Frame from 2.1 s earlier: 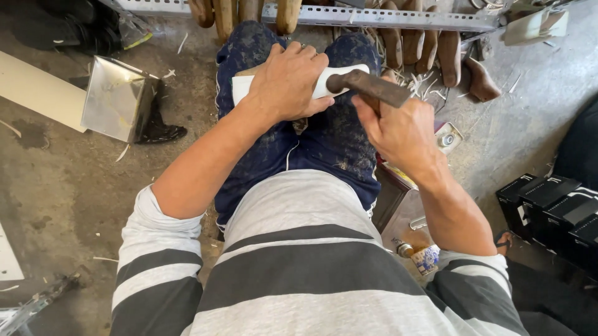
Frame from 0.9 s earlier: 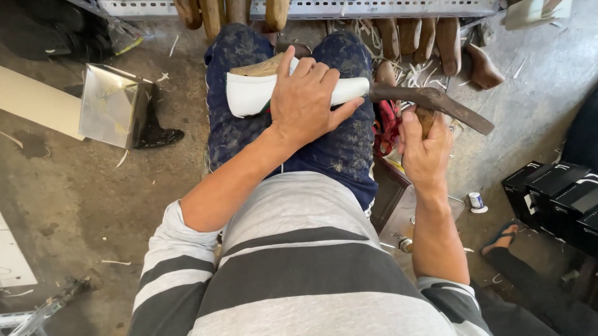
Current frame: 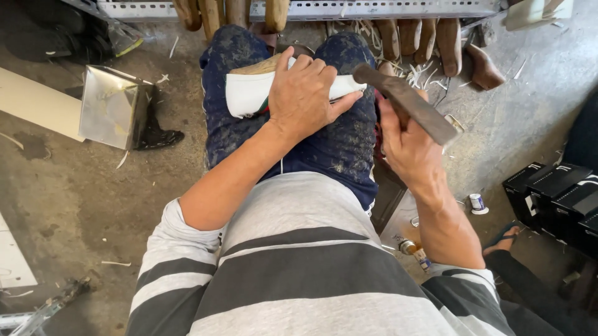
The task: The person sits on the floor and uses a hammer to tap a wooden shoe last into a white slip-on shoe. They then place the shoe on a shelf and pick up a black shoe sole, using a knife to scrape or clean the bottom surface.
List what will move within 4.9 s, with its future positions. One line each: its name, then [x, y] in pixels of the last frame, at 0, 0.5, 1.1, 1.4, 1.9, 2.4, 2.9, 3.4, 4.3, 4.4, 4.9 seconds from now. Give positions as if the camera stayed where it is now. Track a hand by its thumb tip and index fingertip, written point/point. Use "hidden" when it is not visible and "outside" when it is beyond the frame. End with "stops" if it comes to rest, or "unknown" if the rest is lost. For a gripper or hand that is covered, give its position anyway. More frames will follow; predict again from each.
white slip-on shoe with red-green stripe on a wooden last: [293, 90] [294, 84] [292, 82] [295, 74] [292, 85] [296, 94] [292, 93] [291, 91] [308, 113] stops
cobbler's hammer with wooden handle: [404, 101] [396, 92] [405, 89] [423, 88] [417, 117] [389, 118] [401, 100] [421, 83] [413, 114] [421, 115] [438, 100]
left hand: [359, 87]/[327, 79] [347, 95]/[327, 74] [341, 95]/[319, 74] [342, 92]/[320, 70] [344, 94]/[325, 69] [357, 93]/[330, 39] [357, 87]/[321, 35] [358, 88]/[326, 33] [376, 113]/[355, 92] stops
right hand: [382, 103]/[382, 88] [380, 94]/[384, 72] [382, 92]/[389, 72] [399, 94]/[398, 88] [397, 119]/[398, 115] [378, 121]/[383, 107] [392, 107]/[393, 97] [404, 97]/[404, 97] [397, 122]/[405, 110] [388, 116]/[405, 122] [411, 105]/[419, 143]

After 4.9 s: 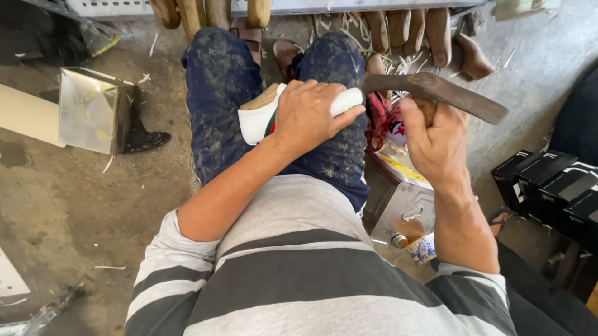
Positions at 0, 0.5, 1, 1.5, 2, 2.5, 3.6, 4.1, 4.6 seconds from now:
white slip-on shoe with red-green stripe on a wooden last: [299, 110] [298, 105] [313, 130] [304, 134] [292, 129] [279, 129] [298, 112] [294, 112] [304, 91]
cobbler's hammer with wooden handle: [428, 92] [442, 76] [418, 97] [434, 136] [407, 140] [391, 123] [380, 111] [347, 142] [405, 131]
left hand: [363, 107]/[342, 89] [360, 106]/[341, 89] [346, 155]/[343, 110] [332, 158]/[327, 128] [323, 151]/[314, 118] [305, 145]/[294, 111] [295, 69]/[302, 62] [292, 77]/[296, 62] [325, 109]/[335, 60]
right hand: [401, 98]/[410, 136] [415, 85]/[413, 122] [398, 105]/[395, 139] [406, 140]/[406, 130] [384, 149]/[385, 133] [365, 128]/[367, 169] [361, 113]/[360, 103] [335, 141]/[338, 130] [394, 131]/[383, 140]

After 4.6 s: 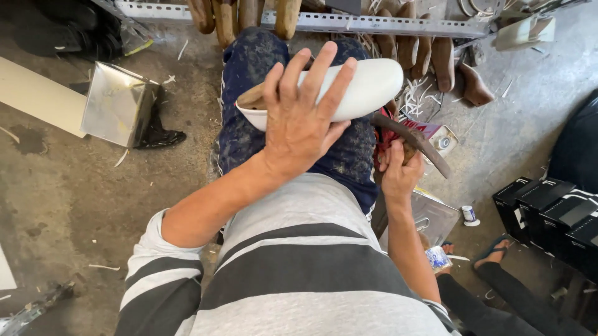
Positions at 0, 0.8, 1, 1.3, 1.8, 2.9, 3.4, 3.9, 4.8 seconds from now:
white slip-on shoe with red-green stripe on a wooden last: [322, 94] [312, 91] [310, 90] [308, 97] [311, 108] [309, 107] [307, 101] [312, 95] [313, 97]
cobbler's hammer with wooden handle: [409, 142] [385, 105] [415, 102] [425, 98] [430, 86] [398, 47] [378, 105] [375, 131] [418, 133]
left hand: [338, 115]/[353, 66] [329, 108]/[322, 81] [322, 111]/[319, 82] [325, 116]/[319, 93] [313, 127]/[320, 114] [321, 132]/[319, 111] [325, 117]/[314, 94] [318, 76]/[306, 80] [325, 108]/[314, 85]
right hand: [400, 141]/[389, 149] [376, 105]/[388, 101] [387, 100]/[397, 89] [401, 101]/[401, 109] [405, 96]/[408, 83] [378, 67]/[383, 81] [360, 116]/[372, 131] [360, 133]/[364, 129] [399, 133]/[386, 141]

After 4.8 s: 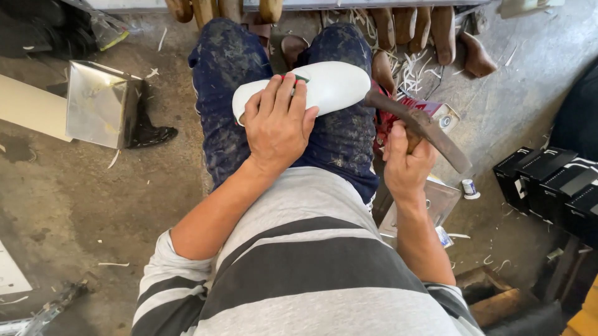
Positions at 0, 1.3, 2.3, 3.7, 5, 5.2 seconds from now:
white slip-on shoe with red-green stripe on a wooden last: [303, 92] [302, 91] [298, 83] [283, 71] [275, 79] [276, 80]
cobbler's hammer with wooden handle: [418, 126] [394, 82] [362, 132] [354, 156] hidden hidden
left hand: [317, 104]/[304, 79] [319, 106]/[303, 80] [300, 62]/[289, 65] [263, 84]/[275, 53] [247, 56]/[286, 51] [249, 54]/[287, 53]
right hand: [397, 127]/[384, 135] [367, 86]/[381, 80] [346, 131]/[351, 122] [341, 168]/[358, 178] [272, 106]/[289, 85] [276, 113]/[289, 87]

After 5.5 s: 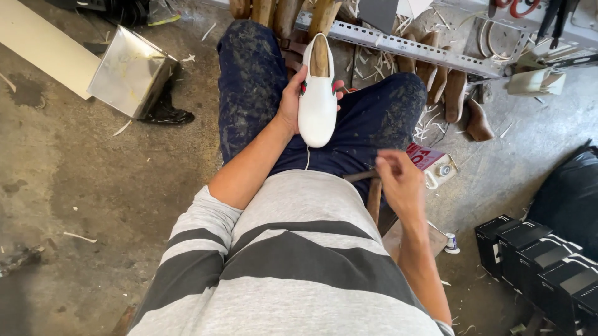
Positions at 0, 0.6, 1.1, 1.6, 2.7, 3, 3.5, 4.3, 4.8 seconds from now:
white slip-on shoe with red-green stripe on a wooden last: [318, 91] [322, 75] [353, 122] [356, 108] [356, 100] [353, 102] stops
cobbler's hammer with wooden handle: [376, 180] [403, 167] [445, 156] [438, 150] [445, 98] [408, 133] [431, 152] [415, 97] [416, 121]
left hand: [304, 63]/[334, 74] [303, 67]/[338, 56] [354, 150]/[361, 92] [339, 134]/[352, 91] [354, 122]/[349, 91] [352, 122]/[349, 89] [351, 116]/[350, 82] [354, 123]/[350, 91] [352, 124]/[350, 92]
right hand: [374, 164]/[382, 152] [389, 182]/[399, 179] [427, 160]/[425, 153] [421, 154]/[420, 147] [416, 107]/[410, 119] [391, 135]/[392, 142] [410, 151]/[410, 142] [399, 106]/[406, 116] [399, 129]/[402, 138]

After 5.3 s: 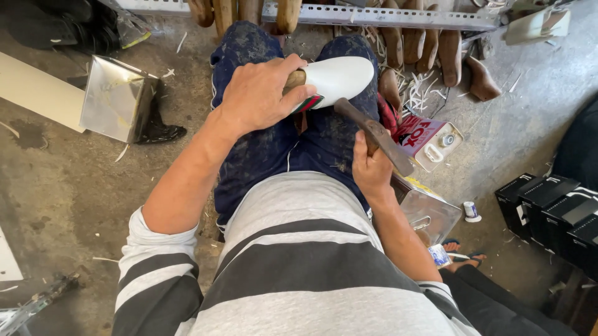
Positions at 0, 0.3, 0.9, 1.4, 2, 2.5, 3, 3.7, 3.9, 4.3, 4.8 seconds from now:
white slip-on shoe with red-green stripe on a wooden last: [312, 83] [313, 85] [307, 90] [318, 91] [290, 108] [270, 57] outside outside [193, 69] [197, 89] [222, 104]
cobbler's hammer with wooden handle: [374, 134] [390, 117] [401, 121] [347, 161] [359, 160] [361, 155] [366, 145] [360, 141] [359, 140] [355, 159] [339, 161]
left hand: [311, 90]/[299, 68] [313, 97]/[306, 70] [305, 124]/[300, 70] [295, 119]/[300, 91] [245, 111]/[304, 123] [249, 118]/[274, 50] unknown
right hand: [360, 135]/[366, 125] [370, 120]/[375, 120] [383, 130]/[395, 111] [346, 182]/[357, 160] [349, 175]/[365, 161] [353, 168]/[368, 156] [357, 160]/[373, 148] [350, 156]/[366, 145] [349, 155]/[367, 145] [357, 155]/[371, 150] [339, 154]/[344, 139]

